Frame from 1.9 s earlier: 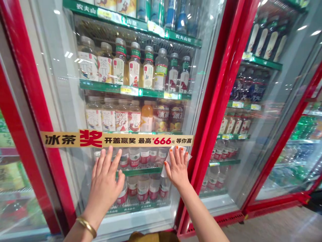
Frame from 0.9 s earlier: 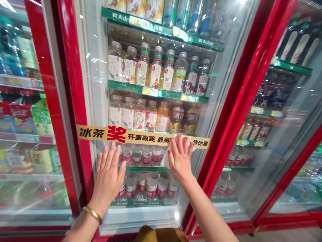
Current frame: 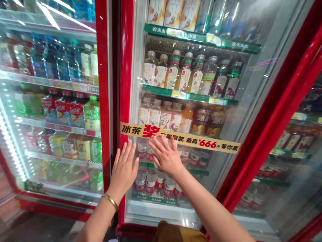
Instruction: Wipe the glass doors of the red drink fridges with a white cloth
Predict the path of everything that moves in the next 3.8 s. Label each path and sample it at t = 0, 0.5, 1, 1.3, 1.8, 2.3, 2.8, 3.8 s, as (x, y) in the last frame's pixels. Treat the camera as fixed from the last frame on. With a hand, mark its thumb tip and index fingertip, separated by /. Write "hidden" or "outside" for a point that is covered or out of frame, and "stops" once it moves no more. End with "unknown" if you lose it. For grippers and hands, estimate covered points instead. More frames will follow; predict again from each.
white cloth: (164, 147) (161, 146) (157, 145) (155, 145) (176, 149) (188, 159) (199, 162) (209, 149)
left hand: (137, 159)/(136, 143) (129, 167)/(129, 149) (130, 167)/(127, 149) (137, 162)/(134, 144) (149, 159)/(150, 142) (151, 159)/(151, 142) (170, 156)/(173, 139) (168, 158)/(174, 140)
right hand: (152, 154)/(147, 141) (147, 158)/(141, 145) (152, 159)/(150, 144) (142, 152)/(141, 136) (160, 152)/(164, 137) (174, 161)/(178, 147) (185, 160)/(197, 148) (193, 152)/(199, 137)

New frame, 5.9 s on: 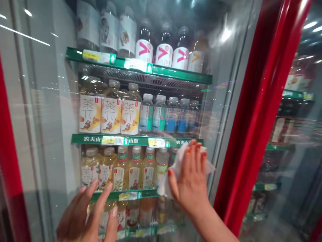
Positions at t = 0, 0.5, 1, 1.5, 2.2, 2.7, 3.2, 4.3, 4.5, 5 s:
white cloth: (187, 168) (184, 147) (186, 147) (152, 159) (121, 117) (83, 120) hidden (147, 168) (179, 145) (196, 147)
left hand: (112, 203)/(109, 185) (137, 156)/(135, 125) (163, 147)/(171, 118) (102, 149)/(97, 113) (36, 174)/(3, 136) outside (6, 186)/outside (75, 166)/(60, 130) (80, 163)/(61, 125) unknown
right hand: (170, 178)/(182, 160) (169, 153)/(179, 127) (172, 152)/(179, 124) (127, 166)/(126, 137) (88, 137)/(92, 102) (41, 147)/(36, 109) (27, 150)/(19, 112) (133, 166)/(144, 139) (170, 146)/(190, 122) (189, 144)/(207, 123)

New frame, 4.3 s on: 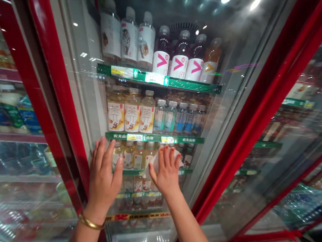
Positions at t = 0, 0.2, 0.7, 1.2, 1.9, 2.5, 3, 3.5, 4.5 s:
white cloth: (165, 160) (188, 146) (199, 149) (208, 142) (189, 152) (197, 145) (165, 136) (133, 143) (162, 139)
right hand: (154, 157)/(164, 142) (180, 145)/(198, 132) (194, 144)/(211, 133) (195, 143)/(213, 130) (175, 156)/(181, 143) (176, 147)/(181, 134) (144, 148)/(140, 131) (117, 152)/(111, 134) (147, 147)/(151, 132)

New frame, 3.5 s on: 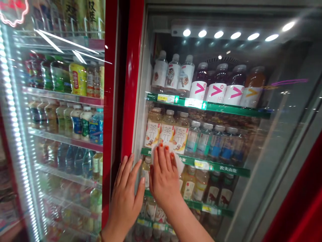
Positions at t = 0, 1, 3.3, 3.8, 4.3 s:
white cloth: (171, 165) (203, 166) (228, 190) (226, 187) (170, 164)
left hand: (140, 179)/(141, 160) (152, 182)/(153, 163) unknown
right hand: (154, 171)/(154, 153) (183, 172)/(192, 157) (206, 191)/(221, 176) (205, 185)/(218, 171) (164, 174)/(160, 157)

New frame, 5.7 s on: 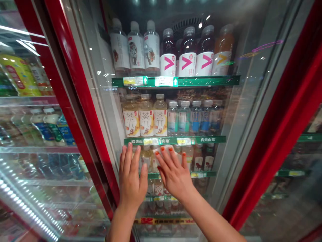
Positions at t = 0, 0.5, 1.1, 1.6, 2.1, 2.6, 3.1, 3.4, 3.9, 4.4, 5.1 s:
white cloth: (170, 157) (193, 165) (228, 153) (228, 160) (225, 150) (204, 147) (173, 161) (187, 178) (181, 166) (152, 170) (195, 215)
left hand: (143, 164)/(139, 148) (158, 163)/(158, 147) (159, 162)/(159, 146) (160, 161)/(159, 145) (161, 163)/(160, 146) (146, 171)/(139, 156) (133, 183)/(125, 168) (132, 189)/(128, 172) (138, 185)/(134, 176) (130, 212)/(119, 195) (162, 225)/(161, 217)
right hand: (160, 162)/(159, 146) (180, 168)/(184, 154) (214, 153)/(230, 139) (216, 159)/(234, 146) (208, 153)/(225, 138) (186, 157)/(195, 143) (160, 169)/(161, 154) (179, 176)/(187, 165) (164, 175)/(167, 162) (145, 187)/(136, 178) (187, 212)/(188, 208)

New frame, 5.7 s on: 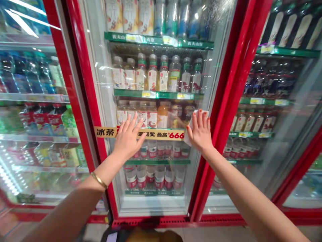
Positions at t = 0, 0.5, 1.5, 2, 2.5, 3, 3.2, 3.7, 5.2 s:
white cloth: (195, 128) (185, 124) (163, 132) (162, 132) (165, 133) (165, 135) (175, 131) (193, 114) (170, 132)
left hand: (146, 133)/(144, 118) (144, 133)/(142, 119) (137, 141)/(133, 125) (138, 141)/(132, 125) (138, 141)/(132, 124) (139, 141)/(132, 125) (138, 141)/(132, 126) (138, 130)/(137, 116) (130, 145)/(124, 129)
right hand: (184, 130)/(189, 117) (174, 126)/(180, 112) (150, 138)/(148, 125) (151, 139)/(147, 125) (151, 140)/(148, 126) (154, 140)/(152, 126) (162, 130)/(168, 115) (179, 120)/(185, 104) (157, 136)/(161, 123)

